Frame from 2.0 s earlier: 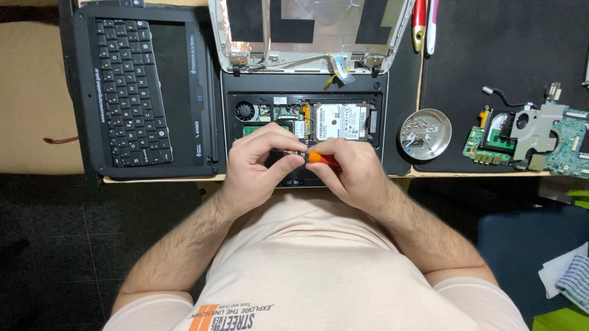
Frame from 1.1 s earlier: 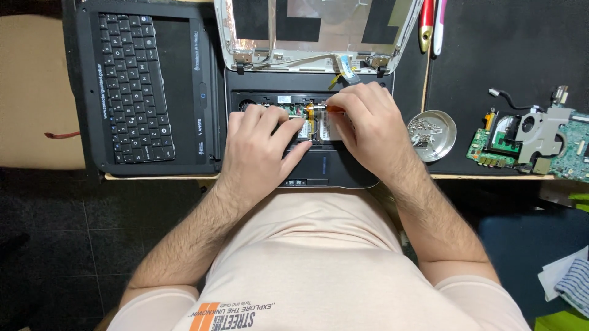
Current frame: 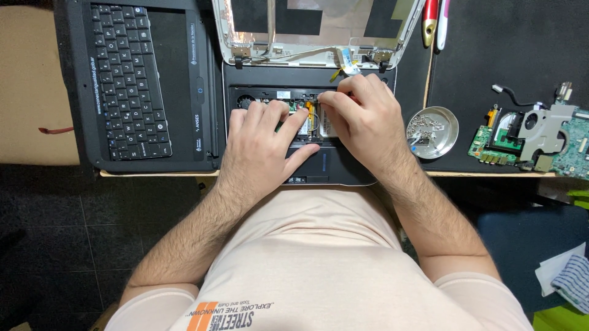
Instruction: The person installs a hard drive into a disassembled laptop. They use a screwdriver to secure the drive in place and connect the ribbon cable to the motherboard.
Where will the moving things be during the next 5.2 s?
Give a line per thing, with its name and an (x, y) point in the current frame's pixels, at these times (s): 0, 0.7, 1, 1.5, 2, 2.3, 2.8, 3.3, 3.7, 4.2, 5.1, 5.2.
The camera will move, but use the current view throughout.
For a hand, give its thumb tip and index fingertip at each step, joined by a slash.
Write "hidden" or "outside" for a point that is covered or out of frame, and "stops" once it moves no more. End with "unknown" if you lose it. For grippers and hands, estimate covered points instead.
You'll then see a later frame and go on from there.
orange and red screwdriver: hidden hidden hidden hidden hidden hidden hidden (320, 100) (322, 130) (321, 141) (330, 137) (328, 135)
left hand: (317, 145)/(305, 114) (323, 149)/(310, 108) (324, 150)/(311, 108) (324, 148)/(309, 108) (324, 149)/(307, 111) (323, 149)/(307, 111) (322, 149)/(307, 109) (312, 137)/(302, 111) (304, 130)/(305, 122) (304, 139)/(309, 134) (282, 135)/(281, 133) (268, 124)/(266, 125)
right hand: (328, 102)/(325, 100) (330, 103)/(328, 101) (330, 103)/(327, 100) (328, 103)/(326, 100) (328, 103)/(326, 101) (328, 102)/(326, 101) (327, 101)/(325, 99) (329, 101)/(325, 96) (320, 131)/(316, 123) (319, 141)/(315, 135) (336, 134)/(330, 131) (336, 137)/(329, 130)

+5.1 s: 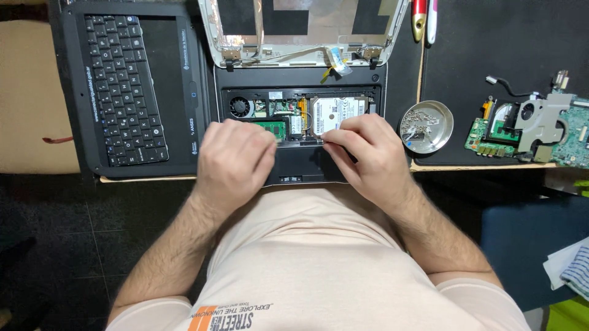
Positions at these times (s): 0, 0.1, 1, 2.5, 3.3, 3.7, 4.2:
orange and red screwdriver: (324, 142) (322, 140) (319, 167) hidden hidden hidden (430, 167)
left hand: (276, 142)/(276, 140) (263, 132)/(261, 132) (304, 167)/(296, 161) (401, 152)/(401, 142) (399, 146)/(392, 142) (403, 148)/(395, 142) (394, 177)/(395, 152)
right hand: (330, 139)/(324, 136) (331, 141)/(323, 135) (322, 167)/(316, 164) (466, 167)/(470, 166) (436, 159)/(424, 162) (444, 152)/(430, 155) (465, 166)/(468, 167)

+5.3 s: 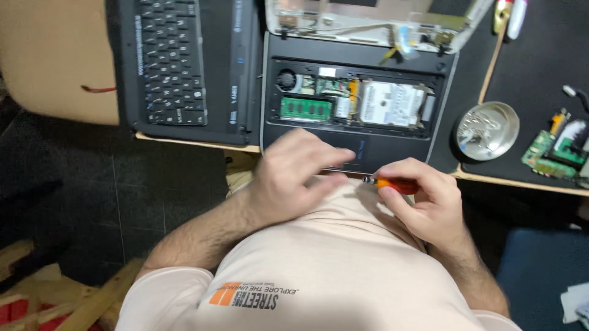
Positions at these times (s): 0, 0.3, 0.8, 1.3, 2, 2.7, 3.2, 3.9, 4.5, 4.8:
orange and red screwdriver: (394, 185) (367, 191) (350, 191) (350, 170) (342, 167) (397, 157) (397, 161) (428, 167) (504, 143) (500, 135)
small metal screwdriver bit: hidden (258, 87) (244, 80) (320, 162) (331, 165) (389, 145) (388, 149) (421, 144) (504, 112) (497, 121)
left hand: (349, 173)/(353, 156) (251, 94)/(251, 89) (241, 83)/(234, 79) (313, 159)/(310, 159) (329, 163)/(329, 162) (289, 153)/(288, 153) (343, 156)/(341, 123) (272, 162)/(266, 148) (261, 155)/(261, 149) (271, 148)/(261, 150)
right hand: (382, 186)/(382, 174) (356, 191)/(349, 185) (339, 197)/(334, 182) (340, 170)/(342, 163) (345, 167)/(340, 167) (399, 161)/(396, 146) (401, 161)/(396, 150) (418, 161)/(423, 147) (435, 158)/(509, 123) (440, 150)/(502, 113)

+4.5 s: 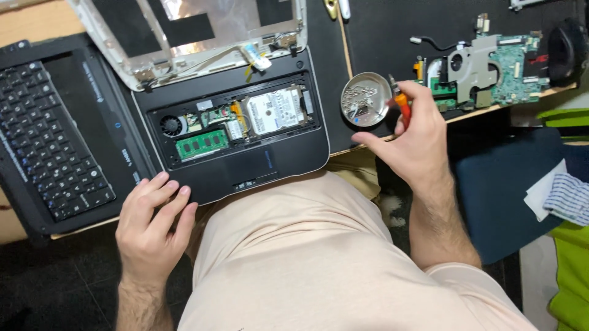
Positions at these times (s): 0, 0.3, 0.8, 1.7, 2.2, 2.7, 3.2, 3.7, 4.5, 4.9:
orange and red screwdriver: (402, 105) (397, 99) (433, 95) (405, 96) (423, 92) (418, 91) (334, 123) (328, 127) (328, 131) (324, 136)
small metal screwdriver bit: (390, 78) (389, 88) (386, 103) (368, 93) (377, 92) (370, 95) (286, 140) (281, 141) (276, 143) (273, 143)
left hand: (191, 198)/(188, 193) (199, 188)/(189, 194) (265, 154)/(263, 159) (267, 147)/(264, 152) (267, 148)/(266, 153) (268, 147)/(265, 153) (282, 147)/(280, 142) (276, 144)/(276, 136) (266, 142)/(269, 141) (267, 143)/(266, 135)
right hand: (355, 138)/(398, 87) (356, 129)/(389, 80) (423, 92)/(435, 78) (381, 87)/(405, 85) (402, 84)/(430, 81) (407, 82)/(425, 80) (313, 127)/(339, 110) (306, 132)/(328, 115) (308, 136)/(330, 118) (306, 140)/(328, 124)

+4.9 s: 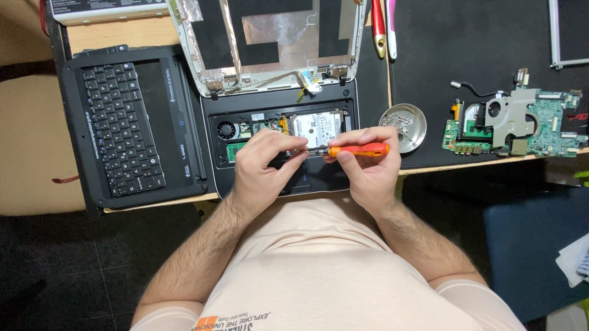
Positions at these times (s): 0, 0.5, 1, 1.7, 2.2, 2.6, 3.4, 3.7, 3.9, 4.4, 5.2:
orange and red screwdriver: (359, 150) (359, 150) (392, 136) (386, 144) (384, 144) (383, 147) (377, 151) (376, 151) (375, 151) (367, 138) (357, 137)
small metal screwdriver bit: (311, 150) (311, 150) (345, 136) (348, 143) (347, 143) (348, 143) (345, 143) (344, 144) (344, 144) hidden hidden
left hand: (305, 149)/(307, 142) (307, 151)/(310, 143) (318, 161)/(314, 149) (347, 180)/(337, 148) (346, 181)/(338, 148) (347, 180)/(339, 147) (345, 180)/(338, 148) (346, 180)/(339, 147) (346, 180)/(338, 148) (347, 180)/(341, 143) (347, 180)/(335, 145)
right hand: (341, 152)/(364, 140) (340, 152)/(363, 140) (369, 131)/(408, 123) (365, 138)/(392, 129) (364, 137)/(390, 129) (362, 140)/(387, 132) (357, 142)/(379, 138) (356, 143)/(377, 138) (356, 142)/(377, 138) (359, 139)/(367, 110) (348, 138)/(354, 126)

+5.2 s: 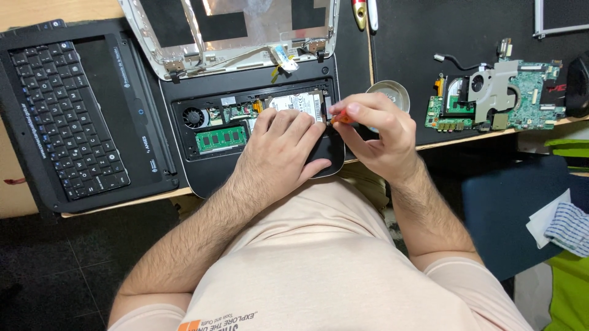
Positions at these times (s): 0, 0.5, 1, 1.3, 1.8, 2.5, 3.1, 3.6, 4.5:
right hand: (334, 118)/(340, 105) (337, 115)/(345, 105) (341, 118)/(358, 109) (335, 117)/(351, 108) (337, 119)/(351, 115) (338, 119)/(348, 111) (338, 121)/(350, 113) (338, 120)/(351, 117) (339, 115)/(353, 109)

